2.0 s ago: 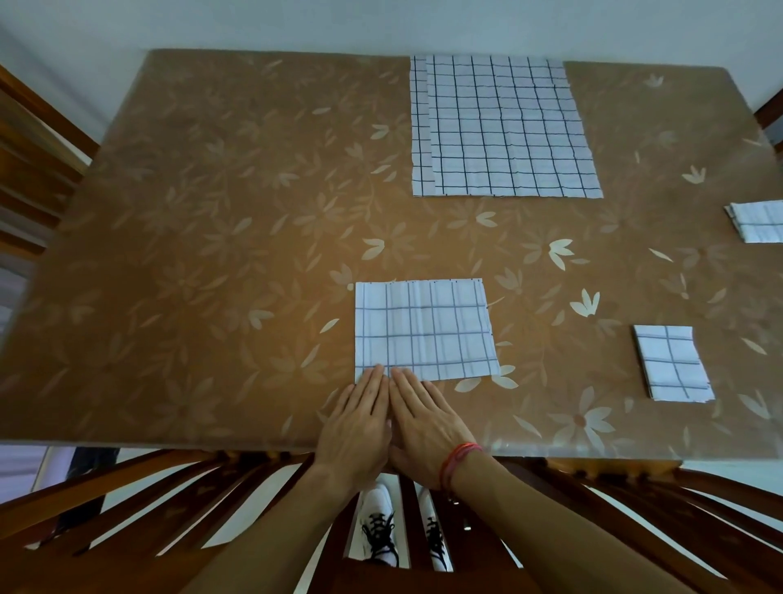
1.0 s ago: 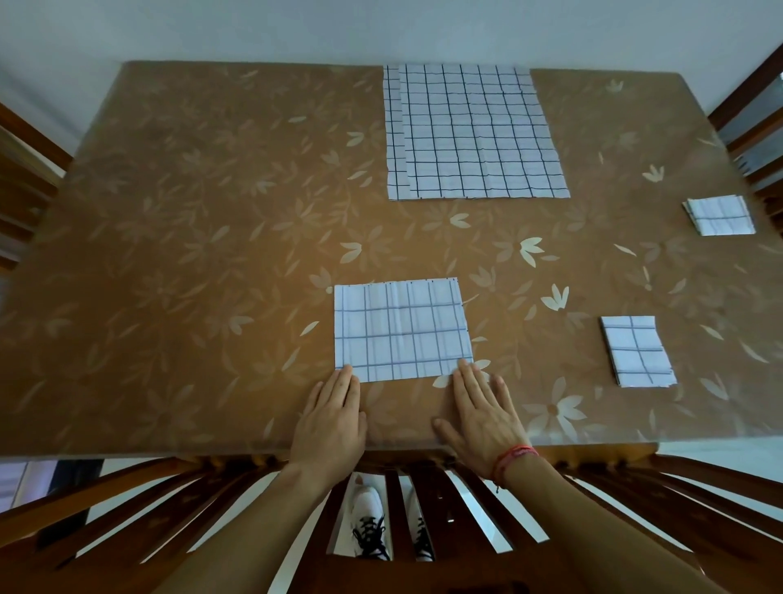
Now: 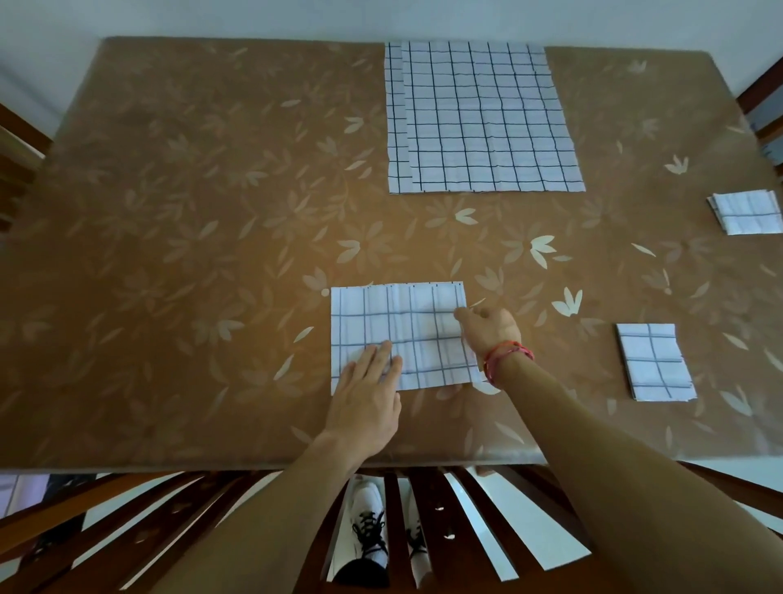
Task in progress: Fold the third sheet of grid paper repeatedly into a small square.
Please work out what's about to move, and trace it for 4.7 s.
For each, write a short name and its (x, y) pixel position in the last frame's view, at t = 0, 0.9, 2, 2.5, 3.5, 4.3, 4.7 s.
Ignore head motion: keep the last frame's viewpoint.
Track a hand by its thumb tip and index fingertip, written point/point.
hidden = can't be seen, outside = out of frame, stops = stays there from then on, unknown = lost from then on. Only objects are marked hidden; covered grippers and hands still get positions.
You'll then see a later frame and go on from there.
white grid-patterned sheet: (403, 336) (428, 334) (407, 391) (405, 364) (404, 350) stops
left hand: (396, 385)/(398, 348) (404, 392)/(404, 348) (360, 436)/(362, 397) (347, 405)/(351, 388) (349, 364)/(351, 326) stops
right hand: (458, 311)/(465, 330) (474, 338)/(478, 343) (468, 417)/(450, 405) (451, 391)/(461, 393) (394, 365)/(405, 328) (384, 372)/(399, 325) (447, 372)/(447, 322)

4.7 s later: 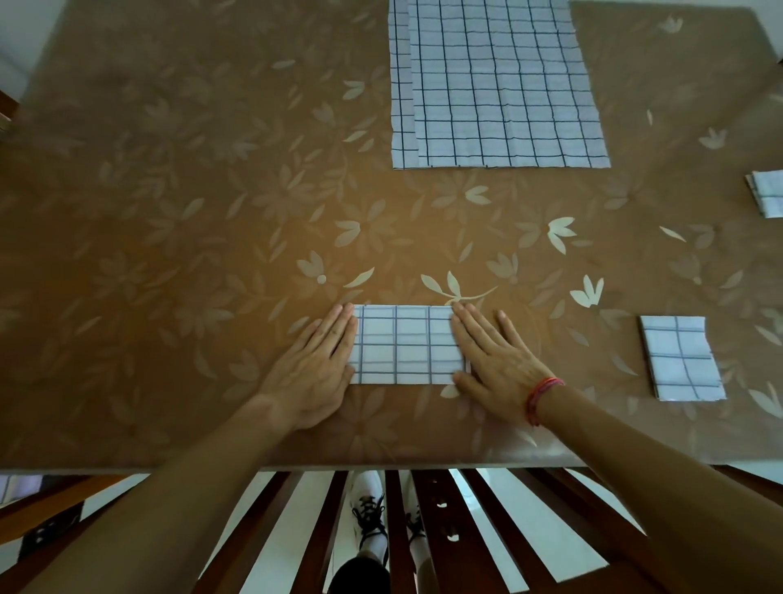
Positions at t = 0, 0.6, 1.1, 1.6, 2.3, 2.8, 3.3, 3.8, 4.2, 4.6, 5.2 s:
white grid-patterned sheet: (409, 344) (411, 345) (410, 344) (410, 346) (429, 345) (427, 377) (422, 372) (422, 352) (422, 349) (410, 349) (414, 349)
left hand: (353, 357)/(350, 312) (354, 357)/(351, 309) (352, 355)/(351, 307) (353, 356)/(354, 306) (407, 401)/(401, 348) (393, 418)/(393, 389) (390, 405)/(389, 388) (383, 360)/(381, 342) (382, 362)/(386, 325) (378, 362)/(383, 327) (378, 367)/(381, 329)
right hand: (454, 368)/(455, 313) (448, 366)/(439, 295) (450, 347)/(435, 284) (443, 318)/(431, 319) (461, 369)/(461, 372) (494, 422)/(477, 388) (461, 396)/(451, 374) (453, 365)/(457, 356) (448, 352)/(450, 330) (422, 350)/(419, 311) (409, 362)/(411, 326)

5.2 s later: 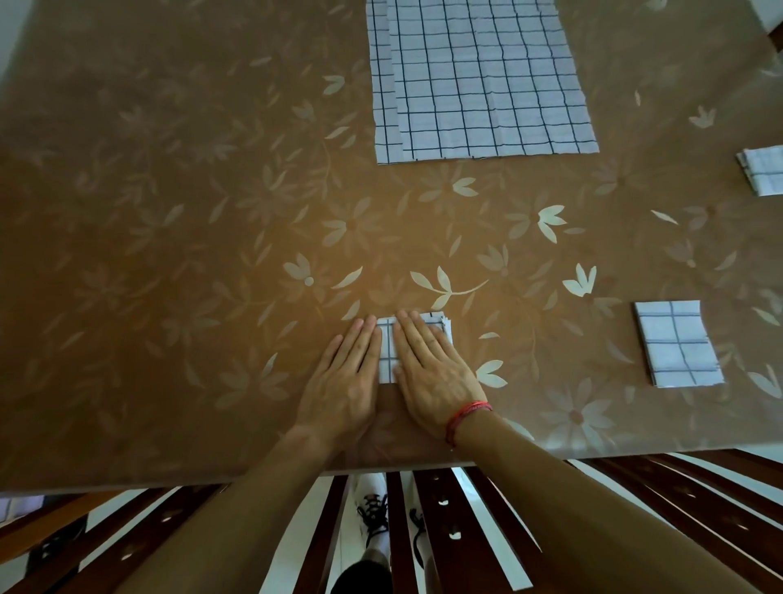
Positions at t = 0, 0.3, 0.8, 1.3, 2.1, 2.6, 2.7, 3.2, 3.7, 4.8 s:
white grid-patterned sheet: (406, 348) (410, 349) (410, 349) (408, 349) (410, 357) (393, 375) (384, 379) (357, 366) (344, 350) (348, 347)
left hand: (370, 368)/(372, 330) (385, 377)/(374, 331) (373, 362)/(379, 325) (372, 351)/(382, 321) (390, 331)/(378, 317) (356, 378)/(351, 369) (348, 377)/(341, 370) (320, 367)/(317, 361) (314, 350)/(312, 346) (316, 347)/(316, 342)
right hand: (401, 361)/(402, 325) (443, 359)/(441, 320) (441, 362)/(439, 322) (435, 354)/(420, 311) (424, 335)/(408, 324) (424, 364)/(419, 364) (423, 372)/(411, 375) (397, 369)/(385, 360) (381, 343)/(374, 333) (381, 339)/(375, 333)

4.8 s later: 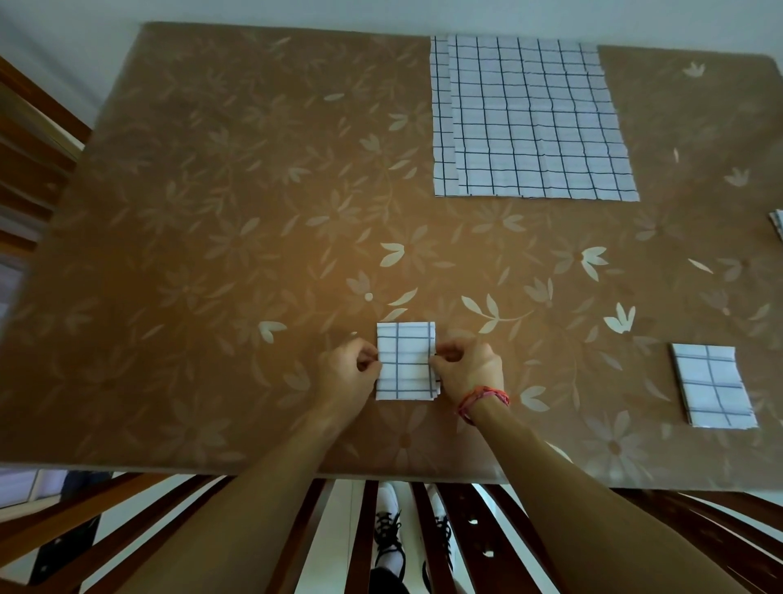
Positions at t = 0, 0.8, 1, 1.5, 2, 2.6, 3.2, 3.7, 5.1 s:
left hand: (375, 358)/(375, 353) (380, 369)/(385, 336) (379, 375)/(383, 339) (380, 369)/(382, 332) (373, 426)/(382, 387) (361, 354)/(370, 347) (370, 356)/(385, 351) (373, 353)/(387, 351) (513, 373)/(475, 303)
right hand: (435, 356)/(430, 350) (391, 368)/(387, 329) (386, 374)/(380, 329) (415, 378)/(426, 336) (411, 392)/(421, 331) (444, 343)/(429, 358) (444, 335)/(421, 350) (441, 341)/(421, 353) (620, 382)/(629, 322)

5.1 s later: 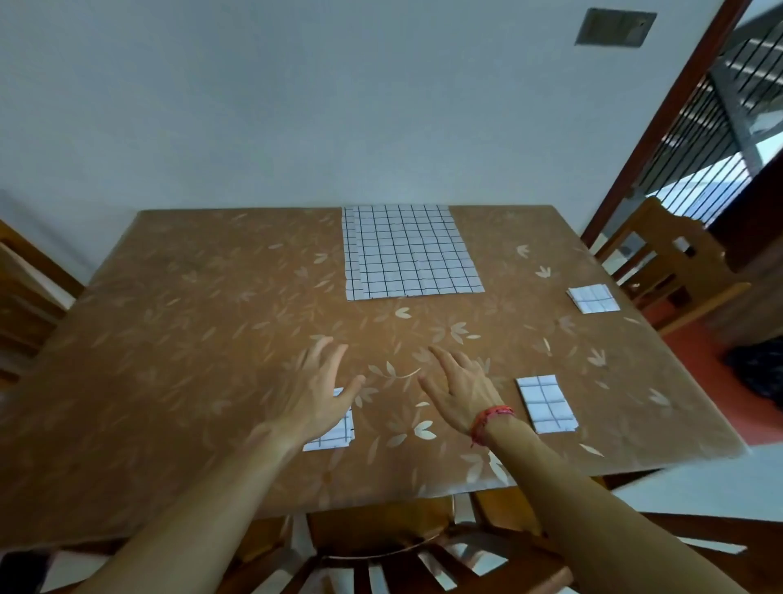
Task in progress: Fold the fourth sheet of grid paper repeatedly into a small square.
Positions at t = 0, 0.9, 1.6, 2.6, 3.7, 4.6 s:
white grid-patterned sheet: (411, 250) (411, 250) (411, 250) (413, 254) (425, 323) (435, 339)
left hand: (361, 372)/(344, 343) (362, 349)/(351, 321) (396, 313)/(384, 305) (401, 299)/(387, 289) (371, 364)/(378, 359) (373, 333)/(374, 320)
right hand: (422, 371)/(430, 343) (423, 348)/(434, 321) (449, 312)/(453, 294) (453, 299)/(458, 296) (506, 355)/(504, 345) (492, 313)/(499, 318)

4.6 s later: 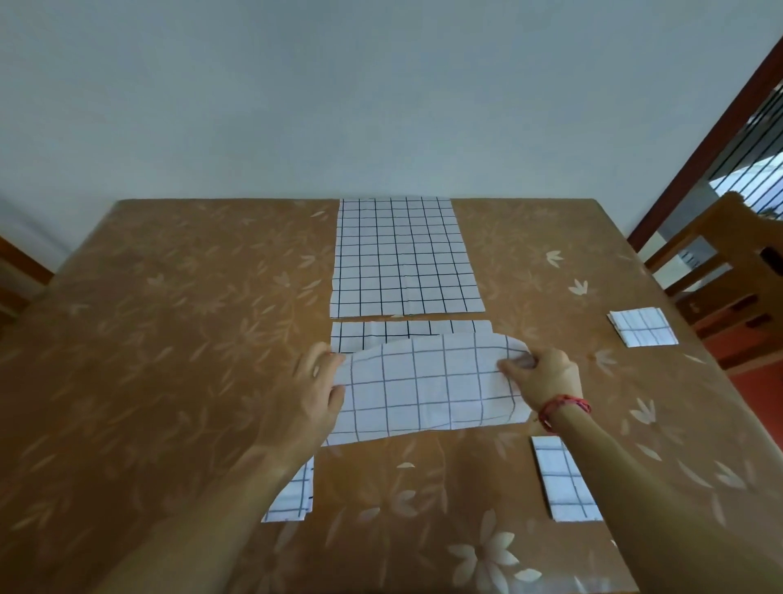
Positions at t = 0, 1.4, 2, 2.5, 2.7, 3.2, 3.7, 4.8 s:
white grid-patterned sheet: (426, 383) (415, 368) (415, 369) (414, 369) (411, 370) (412, 369) (416, 368) (410, 409)
left hand: (335, 384)/(339, 365) (400, 452)/(401, 425) (365, 444)/(347, 410) (375, 439)/(357, 407) (400, 448)/(391, 412) (417, 420)/(415, 385) (417, 421)/(415, 385) (385, 468)/(400, 427)
right hand: (501, 360)/(511, 368) (409, 455)/(410, 426) (457, 438)/(482, 406) (464, 414)/(487, 392) (480, 381)/(501, 366) (483, 357)/(500, 362) (481, 345)/(492, 359) (473, 455)/(478, 424)

